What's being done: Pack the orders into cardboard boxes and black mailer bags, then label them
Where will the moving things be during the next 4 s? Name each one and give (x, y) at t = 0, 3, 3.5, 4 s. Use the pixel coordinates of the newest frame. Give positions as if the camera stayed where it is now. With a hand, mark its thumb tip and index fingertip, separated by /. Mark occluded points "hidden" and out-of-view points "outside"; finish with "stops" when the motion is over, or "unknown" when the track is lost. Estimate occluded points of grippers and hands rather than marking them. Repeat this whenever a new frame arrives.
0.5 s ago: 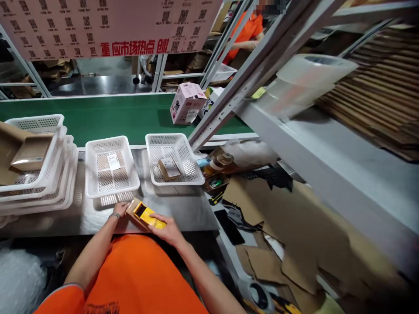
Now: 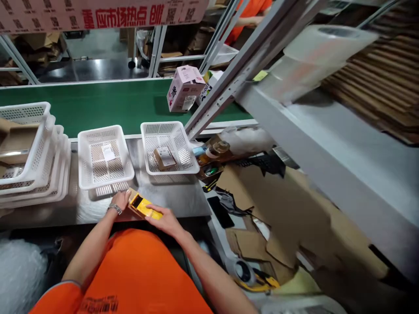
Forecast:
yellow tape dispenser: (145, 208) (181, 195) stops
small brown cardboard box: (136, 210) hidden hidden (155, 233)
white shipping label: (108, 152) hidden hidden (188, 236)

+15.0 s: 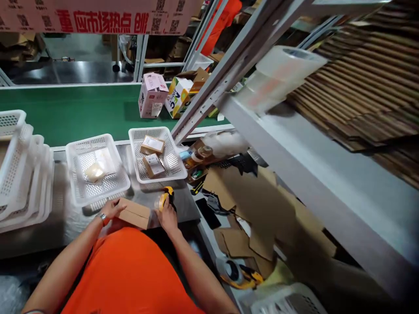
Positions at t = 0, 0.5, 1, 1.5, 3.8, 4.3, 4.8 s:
yellow tape dispenser: (167, 201) (155, 209) (142, 209) (146, 215) hidden hidden (168, 207)
small brown cardboard box: (134, 214) (135, 216) (135, 220) (135, 220) hidden hidden (143, 225)
right hand: (157, 208)/(165, 200) (164, 206)/(156, 202) (150, 208)/(144, 210) (144, 226)/(142, 210) unknown

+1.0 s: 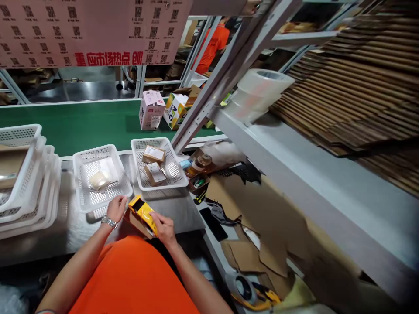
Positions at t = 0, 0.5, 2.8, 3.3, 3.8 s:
yellow tape dispenser: (144, 214) (147, 219) hidden hidden (167, 208)
small brown cardboard box: (136, 223) (136, 223) hidden hidden (146, 230)
right hand: (152, 214)/(147, 217) (147, 232)/(145, 217) unknown

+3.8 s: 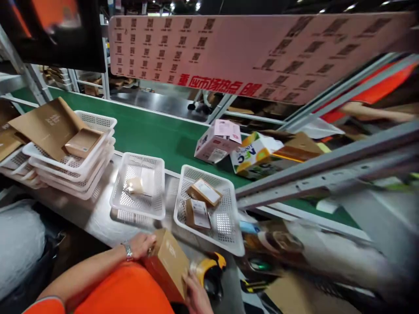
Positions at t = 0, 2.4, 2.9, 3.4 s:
small brown cardboard box: (168, 263) hidden hidden (182, 261)
flat white product packet: (149, 181) (150, 204) (152, 216) (192, 253)
tan item in clear wrapper: (134, 186) hidden (157, 208) hidden
right hand: (182, 269)/(182, 265) (153, 203)/(161, 194) (154, 217)/(168, 209) (203, 259)/(199, 252)

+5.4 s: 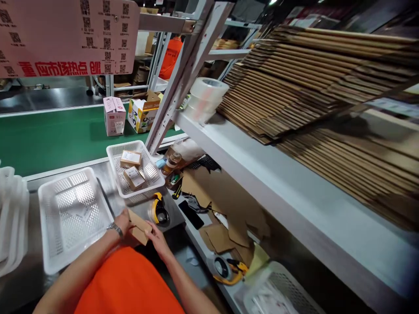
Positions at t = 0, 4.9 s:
small brown cardboard box: (138, 227) (130, 220)
left hand: (133, 224)/(130, 212) (86, 203)/(87, 205)
right hand: (145, 229)/(143, 223) (127, 216)/(130, 206)

